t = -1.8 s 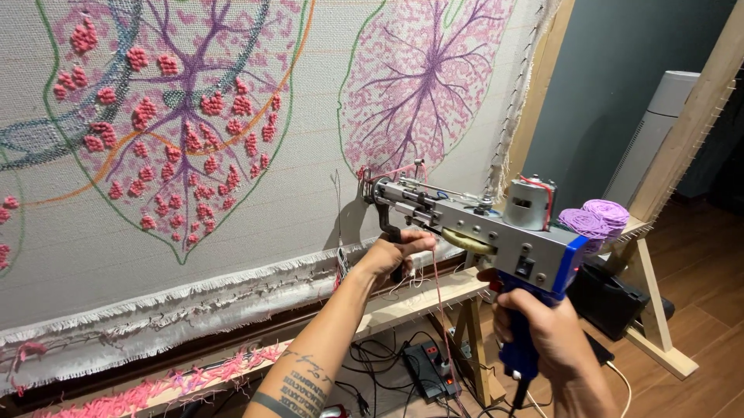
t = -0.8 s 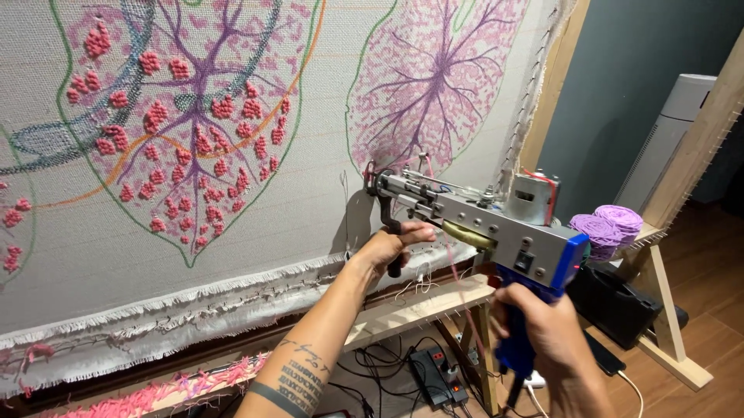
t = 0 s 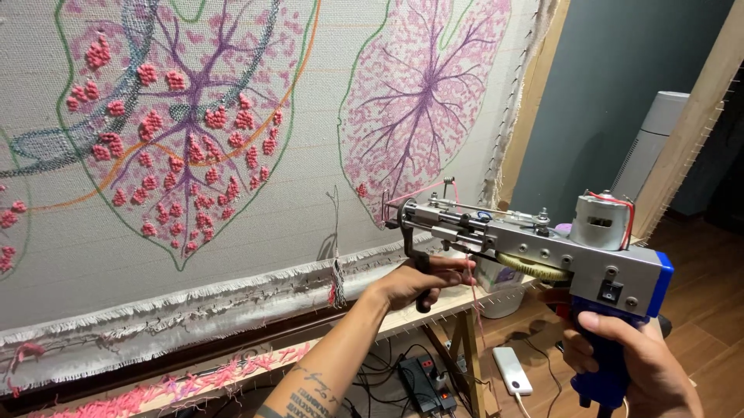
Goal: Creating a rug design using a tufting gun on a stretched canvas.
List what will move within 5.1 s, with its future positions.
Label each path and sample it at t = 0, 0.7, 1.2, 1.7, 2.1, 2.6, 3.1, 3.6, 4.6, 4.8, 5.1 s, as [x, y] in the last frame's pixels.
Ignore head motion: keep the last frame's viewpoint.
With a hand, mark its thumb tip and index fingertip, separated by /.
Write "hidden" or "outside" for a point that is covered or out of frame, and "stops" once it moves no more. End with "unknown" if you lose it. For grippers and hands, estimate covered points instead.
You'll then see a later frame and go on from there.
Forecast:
silver and blue tufting gun: [552, 258] [530, 266] [524, 231] [437, 199] [454, 221] [472, 242] [496, 244] [536, 257] [509, 250] [491, 243] [473, 239]
pink yarn strand: [474, 296] [458, 321] [430, 301] [420, 275] [568, 142] [404, 342] [386, 302] [428, 302] [418, 294] [416, 289] [409, 284]
left hand: [454, 286]/[473, 266] [444, 293]/[451, 294] [410, 250]/[420, 254] [339, 234]/[350, 231] [346, 241]/[356, 244] [360, 247]/[367, 256] [386, 255]/[392, 251] [431, 274]/[431, 274] [430, 262]/[421, 263] [425, 253]/[416, 255] [413, 246]/[404, 247]
right hand: [576, 316]/[565, 308] [595, 314]/[551, 305] outside [585, 303]/[587, 319] outside [524, 232]/[512, 222] [525, 297]/[506, 288] [561, 304]/[549, 301] [515, 297]/[522, 304] [497, 291]/[503, 295] [467, 285]/[475, 291]

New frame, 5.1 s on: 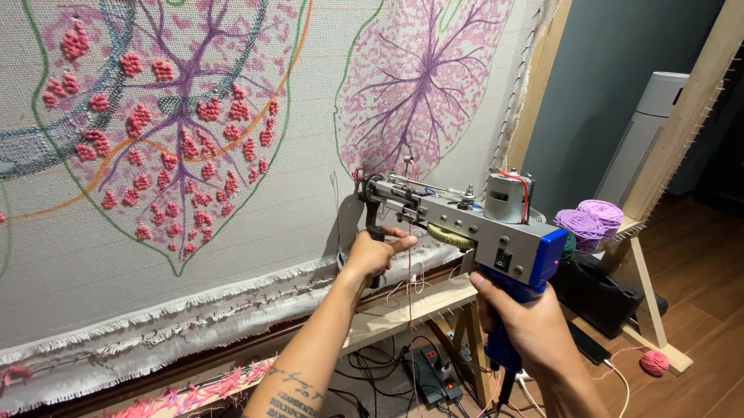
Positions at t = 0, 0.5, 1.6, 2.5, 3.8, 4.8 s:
silver and blue tufting gun: [477, 230] [470, 221] [559, 240] [556, 241] [504, 272] [480, 264]
pink yarn strand: [410, 279] [415, 271] [454, 282] [451, 283] [423, 308] [425, 290]
left hand: [414, 240]/[404, 241] [410, 233]/[401, 236] [464, 240]/[466, 240] [462, 239]/[466, 241] [425, 277]/[433, 276] [388, 262]/[384, 262]
right hand: [475, 279]/[482, 285] [469, 267]/[473, 274] [586, 305]/[580, 289] [582, 313]/[569, 304] [529, 331]/[525, 334] [492, 319]/[491, 319]

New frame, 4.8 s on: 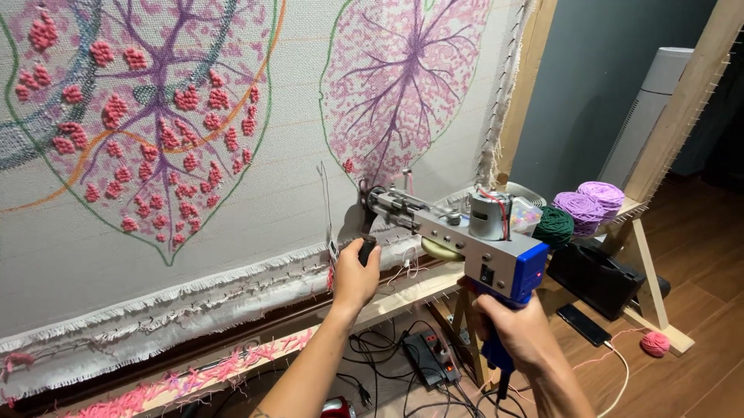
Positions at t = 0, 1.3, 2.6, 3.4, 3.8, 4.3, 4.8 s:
silver and blue tufting gun: [467, 246] [552, 241] [551, 263] [552, 279] [561, 274] [563, 275] [555, 271]
pink yarn strand: [414, 273] [456, 268] [458, 283] [445, 287] [456, 293] stops
left hand: [377, 246]/[373, 246] [364, 205]/[381, 210] [438, 274]/[452, 252] [451, 292]/[457, 281] [438, 290]/[461, 279] [450, 285]/[462, 272] [454, 279]/[464, 266]
right hand: [477, 300]/[477, 300] [577, 313]/[560, 310] [592, 336]/[553, 309] [592, 345]/[564, 320] [602, 340]/[556, 309] [609, 343]/[560, 309] [601, 345]/[565, 319]

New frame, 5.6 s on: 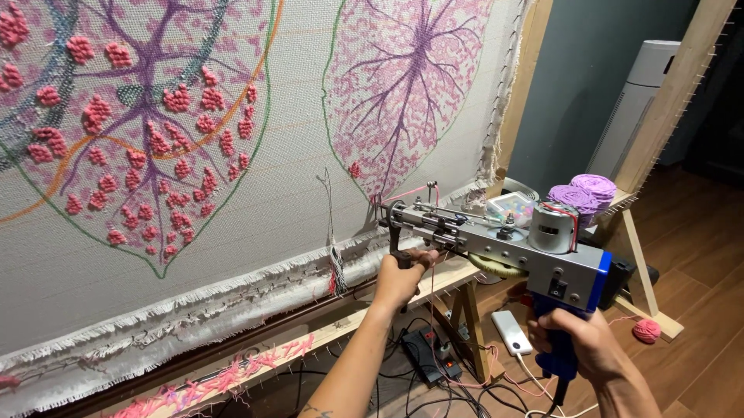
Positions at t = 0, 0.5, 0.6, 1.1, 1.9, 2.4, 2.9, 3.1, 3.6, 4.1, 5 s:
silver and blue tufting gun: [514, 255] [488, 249] [485, 249] [480, 245] [553, 250] [568, 248] [548, 249] [539, 251] [521, 250] [499, 247] [495, 239]
pink yarn strand: [434, 290] [428, 286] [426, 289] [427, 266] [466, 281] [476, 277] [455, 278] [447, 279] [441, 285] [434, 283] [423, 272]
left hand: [433, 257]/[431, 261] [410, 249]/[401, 256] [402, 247]/[396, 257] [394, 237]/[390, 251] [464, 247]/[472, 252] [368, 200]/[388, 202] [378, 212]/[384, 211] [400, 231]/[410, 226] [428, 250]/[431, 243] [420, 249]/[423, 248] [410, 234]/[412, 243]
right hand: [545, 320]/[539, 321] [513, 311]/[507, 307] [509, 308]/[504, 308] [499, 299]/[497, 303] [589, 329]/[562, 309] [601, 324]/[570, 303] [583, 324]/[557, 310] [574, 325]/[550, 311] [551, 320]/[539, 314] [526, 313]/[515, 303] [518, 303]/[515, 304]

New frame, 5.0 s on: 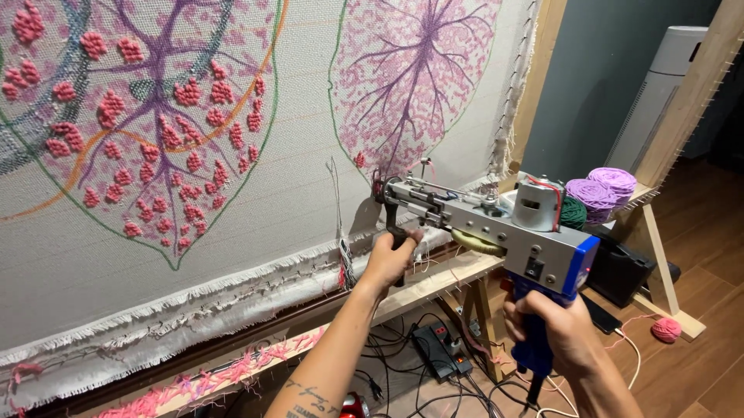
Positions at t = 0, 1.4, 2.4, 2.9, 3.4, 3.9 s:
silver and blue tufting gun: [500, 236] [544, 237] [543, 242] [548, 237] [542, 242] [580, 239]
pink yarn strand: [428, 269] [459, 270] [464, 272] [464, 270] [460, 274] [466, 280]
left hand: [414, 231]/[417, 239] [381, 196]/[388, 194] [394, 219]/[395, 219] [383, 207]/[380, 206] [440, 242]/[444, 217] [476, 248]/[485, 253]
right hand: [522, 301]/[519, 301] [582, 312]/[565, 303] [580, 316]/[544, 292] [583, 311]/[566, 301] [583, 315]/[555, 298] [620, 320]/[583, 298]

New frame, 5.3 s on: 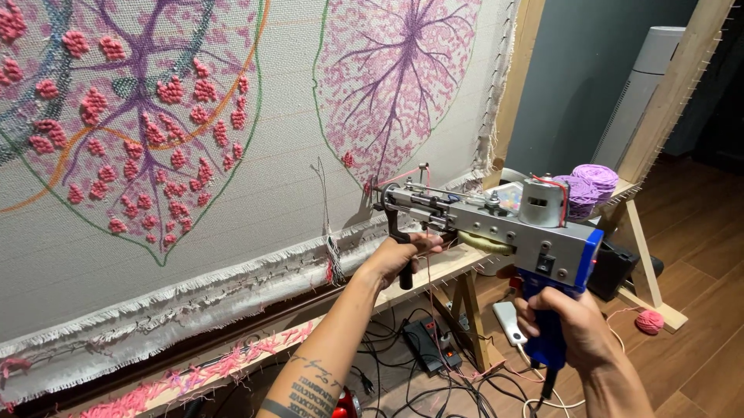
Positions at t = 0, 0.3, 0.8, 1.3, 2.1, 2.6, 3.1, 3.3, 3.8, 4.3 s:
silver and blue tufting gun: [506, 235] [477, 232] [475, 226] [501, 229] [546, 225] [544, 233] [533, 240] [527, 238] [520, 234] [488, 227]
pink yarn strand: [429, 276] [419, 272] [427, 250] [443, 270] [446, 269] [445, 274] [447, 280] [444, 281] [438, 276] [420, 269]
left hand: [436, 241]/[441, 244] [413, 227]/[410, 237] [405, 221]/[403, 230] [424, 228]/[432, 219] [454, 235]/[466, 231] [454, 244]/[461, 251] [455, 245]/[466, 249] [452, 239]/[460, 246] [446, 230]/[454, 239] [427, 227]/[433, 230]
right hand: [534, 301]/[528, 295] [494, 294]/[493, 290] [488, 291]/[469, 278] [529, 297]/[520, 292] [579, 296]/[549, 273] [578, 301]/[550, 284] [562, 301]/[537, 289] [556, 302]/[550, 303] [547, 298]/[536, 297] [510, 288]/[506, 288]

